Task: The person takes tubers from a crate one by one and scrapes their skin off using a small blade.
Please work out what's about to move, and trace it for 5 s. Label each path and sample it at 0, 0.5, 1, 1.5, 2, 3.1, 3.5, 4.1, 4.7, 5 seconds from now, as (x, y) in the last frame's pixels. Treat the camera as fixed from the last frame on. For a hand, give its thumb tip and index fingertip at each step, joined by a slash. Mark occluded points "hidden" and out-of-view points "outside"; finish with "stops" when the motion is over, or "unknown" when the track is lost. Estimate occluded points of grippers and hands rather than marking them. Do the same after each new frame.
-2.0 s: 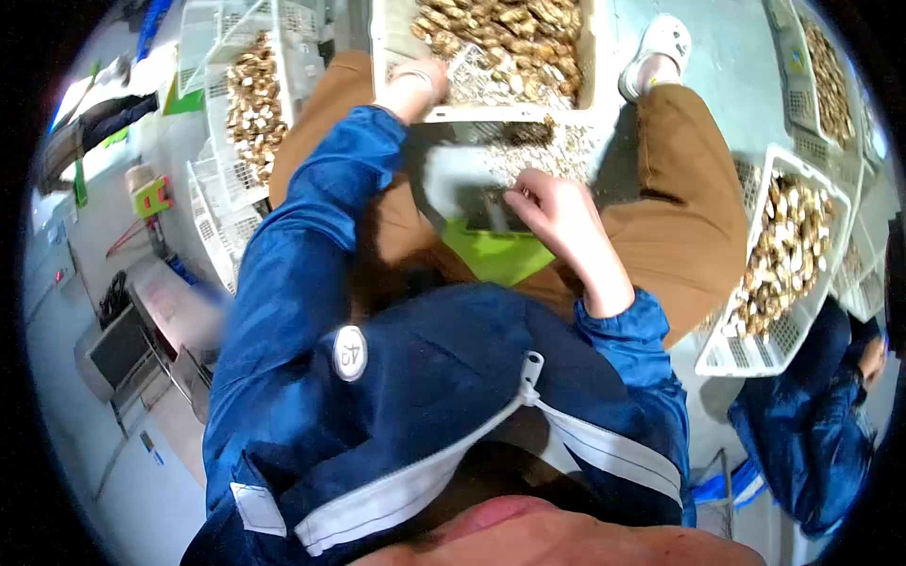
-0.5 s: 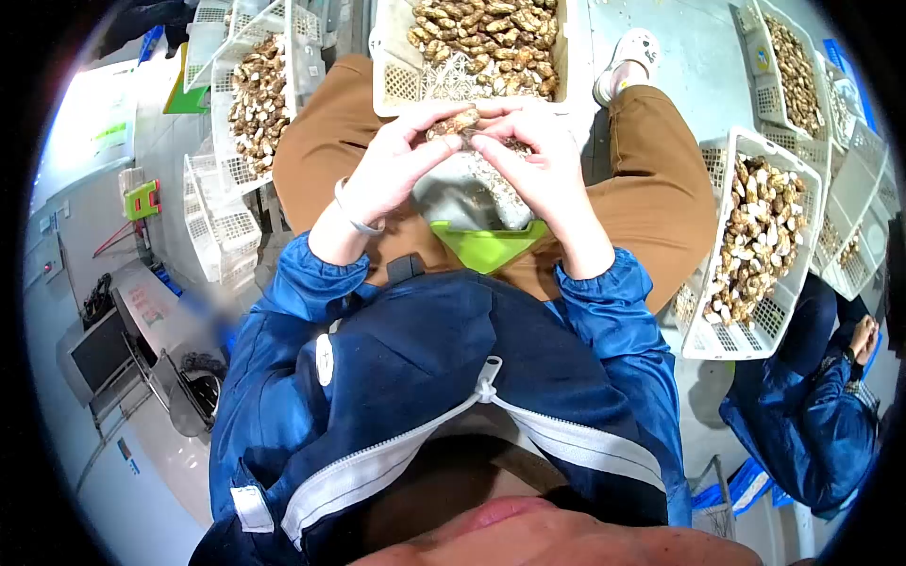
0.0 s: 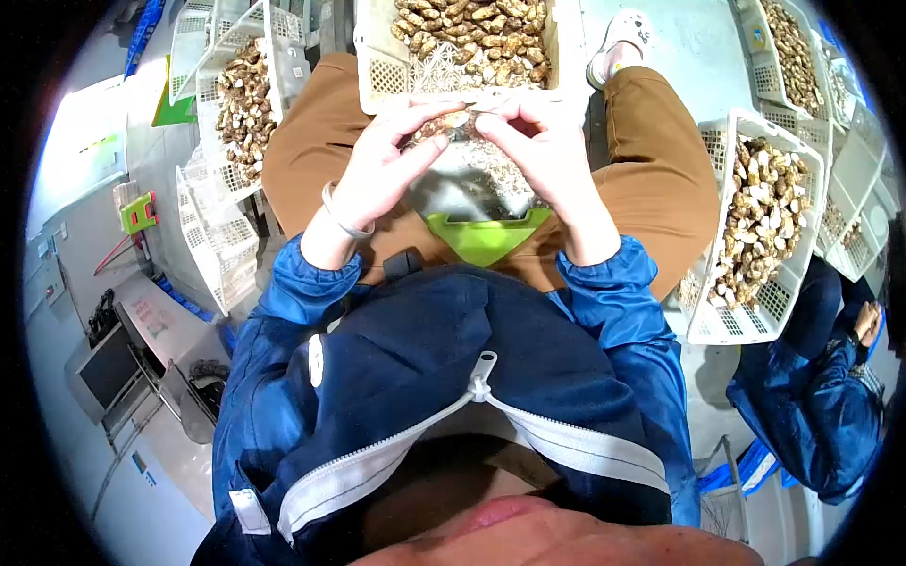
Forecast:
small metal blade: (471, 108) (474, 108) (479, 117) (490, 109) (468, 125) hidden hidden (423, 127) (410, 123) (400, 123)
brown tuber: hidden hidden hidden hidden hidden hidden (447, 67) (404, 136) (381, 130) (374, 110)
left hand: (445, 141)/(457, 106) (440, 133)/(463, 104) (451, 138)/(458, 112) (442, 124)/(462, 120) (429, 111)/(462, 123) (468, 56)/(454, 50) (452, 52)/(455, 48) (398, 176)/(417, 110) (378, 161)/(388, 98) (364, 140)/(384, 88)
right hand: (477, 129)/(484, 127) (479, 128)/(483, 131) (486, 132)/(495, 134) (493, 125)/(496, 130) (480, 132)/(484, 134) (510, 127)/(519, 127) (505, 116)/(517, 124) (417, 152)/(434, 154) (409, 137)/(424, 139) (423, 119)/(437, 119)

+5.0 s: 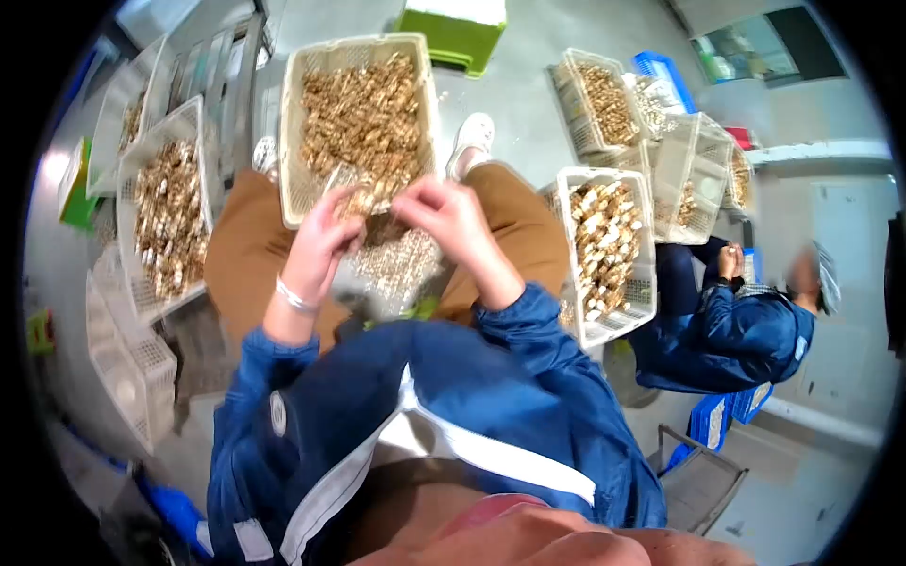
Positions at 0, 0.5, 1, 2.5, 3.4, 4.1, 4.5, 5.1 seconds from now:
small metal blade: (383, 209) (381, 207) hidden (404, 214) (403, 205) (403, 207) (382, 217) (406, 206)
brown tuber: (360, 202) (357, 212) (363, 222) (370, 231) (369, 228) (370, 226) (364, 231) (372, 232)
left hand: (358, 221)/(361, 189) (362, 227)/(363, 187) (362, 244)/(371, 204) (362, 236)/(375, 212) (352, 218)/(377, 225) (361, 217)/(380, 220) (346, 213)/(372, 245) (359, 216)/(365, 261)
right hand: (398, 207)/(402, 208) (386, 222)/(392, 217) (387, 231)/(394, 229) (402, 229)/(402, 228) (399, 222)/(399, 221) (399, 223)/(401, 224) (389, 240)/(398, 234) (402, 221)/(405, 222)

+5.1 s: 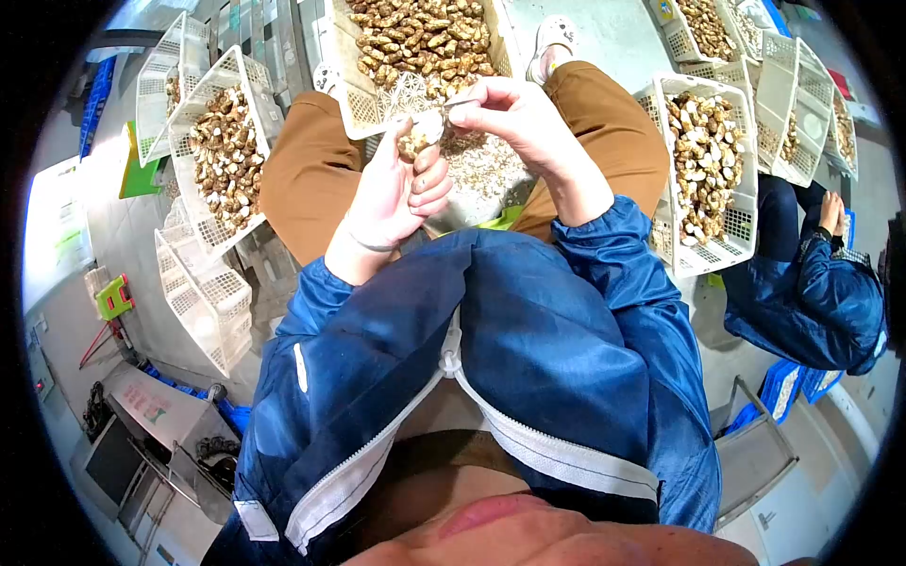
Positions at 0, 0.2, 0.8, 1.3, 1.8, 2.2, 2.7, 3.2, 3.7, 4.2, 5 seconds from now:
small metal blade: (459, 102) (447, 113) (449, 110) (480, 108) hidden hidden hidden (429, 175) (442, 169) (437, 156) (439, 111)
brown tuber: (420, 134) (420, 137) (417, 119) (417, 130) (400, 148) (347, 199) (345, 198) (410, 177) (419, 183) (406, 173) (333, 159)
left hand: (404, 118)/(414, 169) (405, 118)/(416, 167) (440, 130)/(428, 99) (426, 143)/(426, 117) (370, 150)/(389, 127) (330, 199)/(342, 171) (332, 201)/(343, 183) (402, 192)/(411, 158) (418, 205)/(420, 160) (413, 197)/(395, 139) (332, 175)/(314, 134)
right hand: (454, 119)/(459, 120) (457, 119)/(461, 122) (460, 122)/(464, 120) (493, 108)/(498, 115) (427, 178)/(439, 177) (385, 210)/(401, 203) (383, 202)/(397, 202) (431, 186)/(444, 187) (446, 187)/(454, 186) (447, 171)/(451, 166) (448, 119)/(450, 124)

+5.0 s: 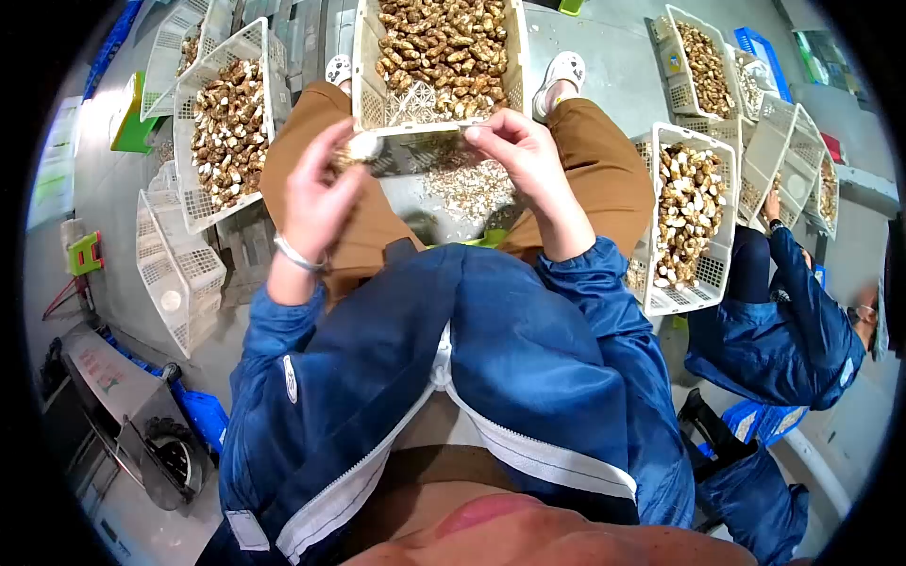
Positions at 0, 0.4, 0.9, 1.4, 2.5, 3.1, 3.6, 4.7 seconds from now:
small metal blade: (466, 126) (482, 122) (496, 119) hidden (472, 139) (493, 143) hidden hidden
brown tuber: hidden hidden (420, 35) (444, 127) (456, 148) (466, 147) (512, 170) (488, 178)
left hand: (351, 165)/(342, 121) (329, 70)/(326, 50) (424, 42)/(418, 34) (458, 142)/(462, 114) (442, 161)/(470, 131) (479, 171)/(485, 139) (513, 186)/(520, 160) (487, 197)/(495, 172)
right hand: (473, 135)/(472, 140) (475, 135)/(478, 141) (493, 122)/(494, 128) (483, 133)/(485, 128) (484, 146)/(484, 149) (501, 147)/(502, 147) (544, 185)/(550, 177) (509, 198)/(515, 191)

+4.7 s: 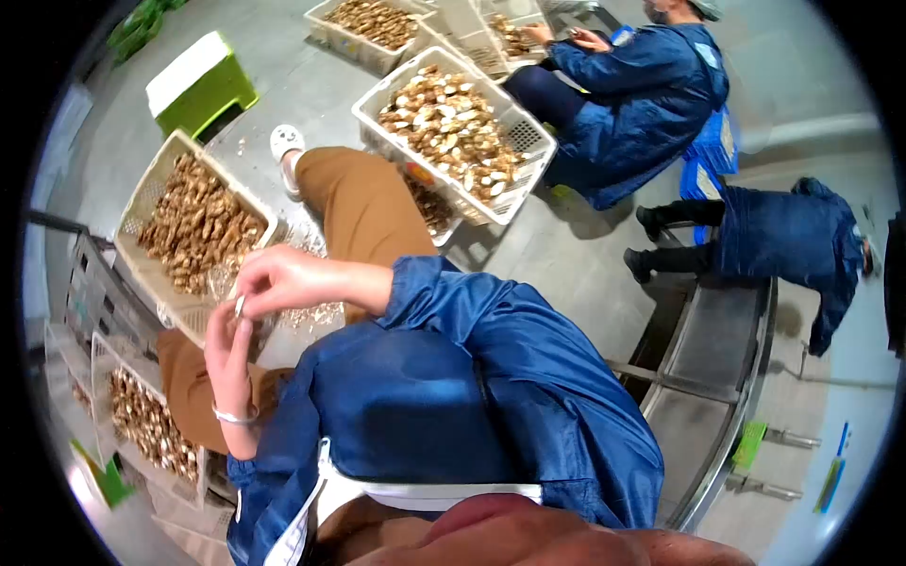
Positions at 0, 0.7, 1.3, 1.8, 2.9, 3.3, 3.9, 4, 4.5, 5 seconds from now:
brown tuber: hidden hidden hidden hidden (200, 250) (205, 288) (205, 304) (203, 317) (197, 333) (195, 335)
left hand: (245, 323)/(239, 301) (219, 308)/(220, 292) (203, 315)/(213, 302) (129, 446)/(130, 433) (191, 254)/(191, 240) (202, 300)/(195, 295) (214, 314)/(200, 306) (212, 319)/(198, 311) (202, 339)/(202, 336) (205, 338)/(202, 335)
right hand: (250, 310)/(253, 300) (224, 291)/(235, 287) (220, 304)/(225, 293) (266, 294)/(271, 286) (244, 258)/(250, 258) (219, 287)/(221, 279) (216, 297)/(220, 290) (211, 301)/(217, 296) (211, 316)/(214, 312) (209, 324)/(214, 320)

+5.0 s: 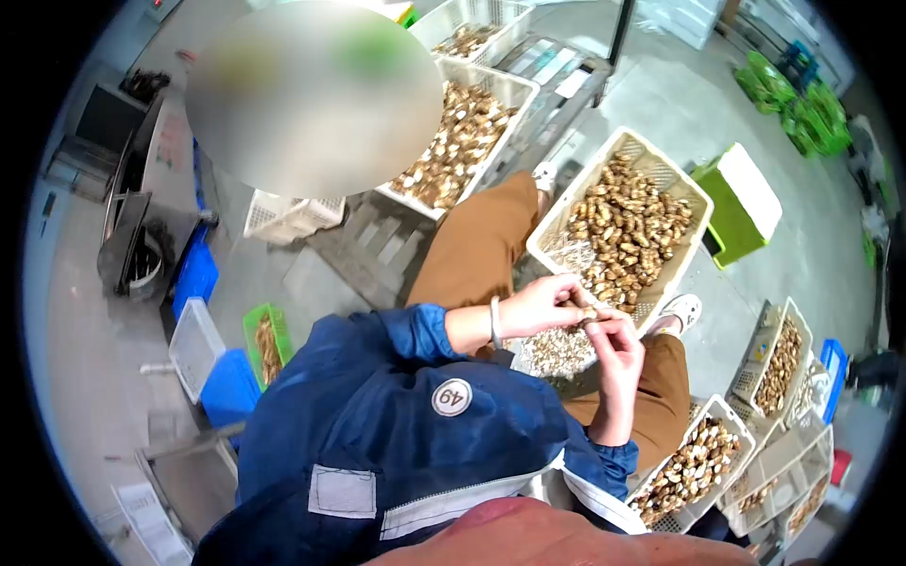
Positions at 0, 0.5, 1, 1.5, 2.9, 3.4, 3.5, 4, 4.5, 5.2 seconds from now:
small metal blade: hidden (629, 342) (634, 350) (639, 358) (642, 345) (642, 339) (639, 339) (635, 347) (626, 336) (617, 327)
brown tuber: (586, 301) (610, 331) (618, 345) (619, 348) (633, 328) (622, 333) (622, 335) (615, 335) (498, 176) hidden
left hand: (584, 317)/(583, 307) (606, 343)/(615, 324) (612, 362)/(627, 339) (612, 357)/(627, 341) (623, 328)/(636, 317) (623, 344)/(639, 321) (621, 348)/(640, 324) (616, 351)/(637, 331) (500, 190)/(502, 166) (598, 212)/(605, 204)
right hand: (597, 326)/(599, 331) (633, 351)/(629, 349) (632, 374)/(630, 376) (635, 371)/(634, 373) (647, 357)/(647, 359) (638, 359)/(644, 357) (638, 361)/(642, 360) (637, 360)/(637, 358) (600, 341)/(603, 341) (615, 331)/(613, 337)

